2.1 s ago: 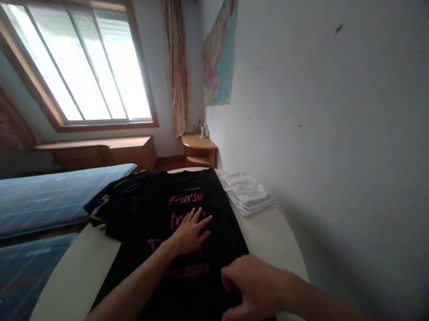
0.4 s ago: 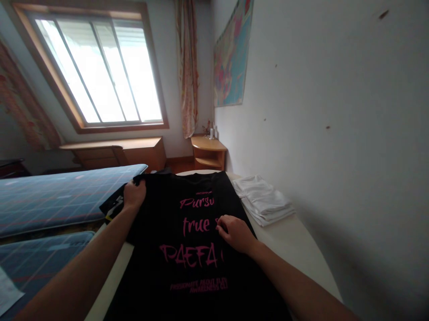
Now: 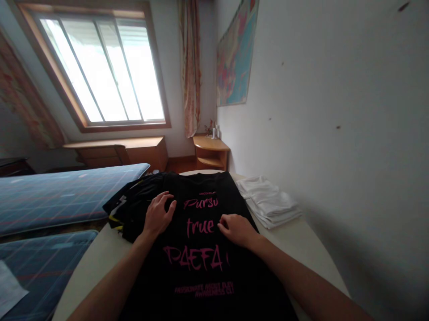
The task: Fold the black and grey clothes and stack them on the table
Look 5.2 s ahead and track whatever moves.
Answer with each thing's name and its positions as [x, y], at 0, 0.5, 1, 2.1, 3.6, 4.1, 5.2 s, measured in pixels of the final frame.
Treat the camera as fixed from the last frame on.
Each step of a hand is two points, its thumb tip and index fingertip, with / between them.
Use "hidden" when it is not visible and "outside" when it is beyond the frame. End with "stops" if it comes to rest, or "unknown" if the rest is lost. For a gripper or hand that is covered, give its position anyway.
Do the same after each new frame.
black T-shirt with pink lettering: [199, 237] [198, 233] [197, 231] [198, 228] [198, 230] [201, 228] [212, 227]
left hand: [173, 201]/[173, 198] [160, 207]/[160, 198] [159, 207]/[162, 199] [163, 210]/[171, 209] [164, 202]/[166, 200] [187, 206]/[191, 206] [204, 241]/[213, 225]
right hand: [219, 224]/[221, 225] [186, 196]/[190, 192] [177, 188]/[178, 190] [175, 173]/[180, 175] [172, 189]/[176, 185] [182, 187]/[185, 176] [203, 184]/[204, 174]

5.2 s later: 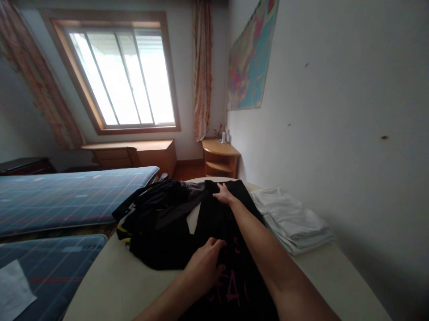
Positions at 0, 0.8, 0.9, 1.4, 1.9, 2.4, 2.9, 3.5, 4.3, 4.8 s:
black T-shirt with pink lettering: [225, 246] [226, 243] [227, 241] [225, 239] [227, 242] [227, 243] [227, 251] [235, 270] [242, 290] [238, 278]
left hand: [217, 266]/[228, 246] [212, 255]/[223, 247] [213, 262]/[223, 243] [214, 270]/[222, 246] [213, 270]/[216, 260] [215, 270]/[219, 262] [208, 293]/[210, 271] outside [209, 261]/[210, 255] [200, 233]/[203, 225]
right hand: [214, 194]/[215, 183] [211, 185]/[214, 179] [209, 183]/[212, 181] [207, 181]/[209, 180] [216, 191]/[220, 193] [215, 191]/[215, 183] [218, 207]/[221, 196] [221, 219]/[222, 207] [243, 292]/[228, 283] [245, 251]/[237, 240]

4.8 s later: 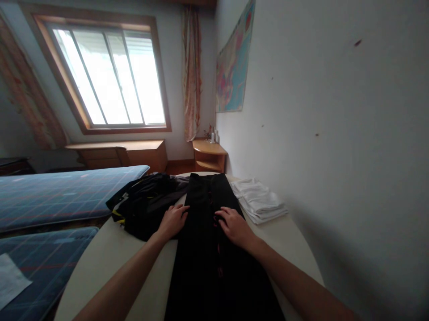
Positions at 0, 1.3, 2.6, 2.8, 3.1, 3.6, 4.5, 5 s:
black T-shirt with pink lettering: [214, 243] [211, 229] [212, 238] [211, 236] [212, 236] [211, 236] [209, 232] [209, 232]
left hand: [186, 213]/[189, 207] [192, 202]/[195, 195] [193, 254]/[205, 243] [202, 276]/[217, 268] [208, 277]/[219, 279] [210, 276]/[219, 273] [216, 280]/[219, 283] [217, 282]/[218, 284]
right hand: [220, 221]/[215, 215] [210, 205]/[209, 205] outside [218, 256]/[215, 259] [223, 249]/[214, 248] [220, 249]/[212, 249] [211, 195]/[213, 192] [209, 192]/[210, 191]

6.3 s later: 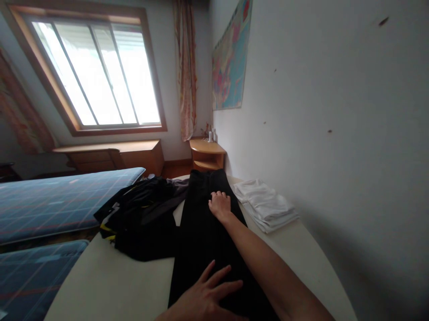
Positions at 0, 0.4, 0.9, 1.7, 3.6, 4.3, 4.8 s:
black T-shirt with pink lettering: [213, 243] [213, 242] [212, 241] [212, 241] [218, 262] [219, 260] [222, 265]
right hand: [211, 200]/[212, 196] [213, 196]/[211, 196] [210, 197]/[208, 189] [204, 194]/[208, 194] outside outside unknown

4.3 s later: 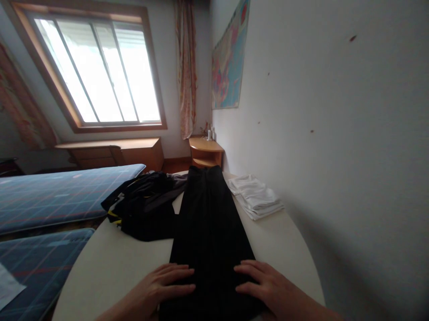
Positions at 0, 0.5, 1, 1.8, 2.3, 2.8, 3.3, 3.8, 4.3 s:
black T-shirt with pink lettering: [210, 237] [212, 239] [214, 241] [211, 229] [209, 232] [211, 258] [210, 255] [211, 252] [211, 251]

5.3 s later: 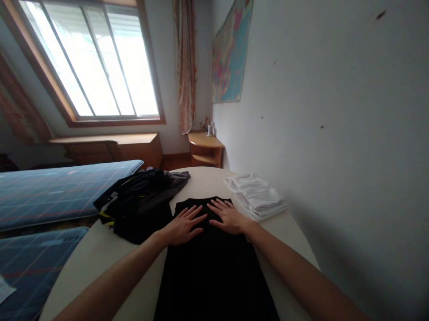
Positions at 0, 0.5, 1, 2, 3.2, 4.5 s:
left hand: [202, 229]/[208, 215] [187, 256]/[187, 249] [185, 267]/[187, 255] [185, 199]/[187, 194] [187, 208]/[186, 199] [197, 245]/[202, 223]
right hand: [209, 222]/[206, 205] [221, 244]/[223, 239] [226, 267]/[223, 250] [218, 196]/[212, 191] [215, 206]/[218, 196] [205, 255]/[205, 228]

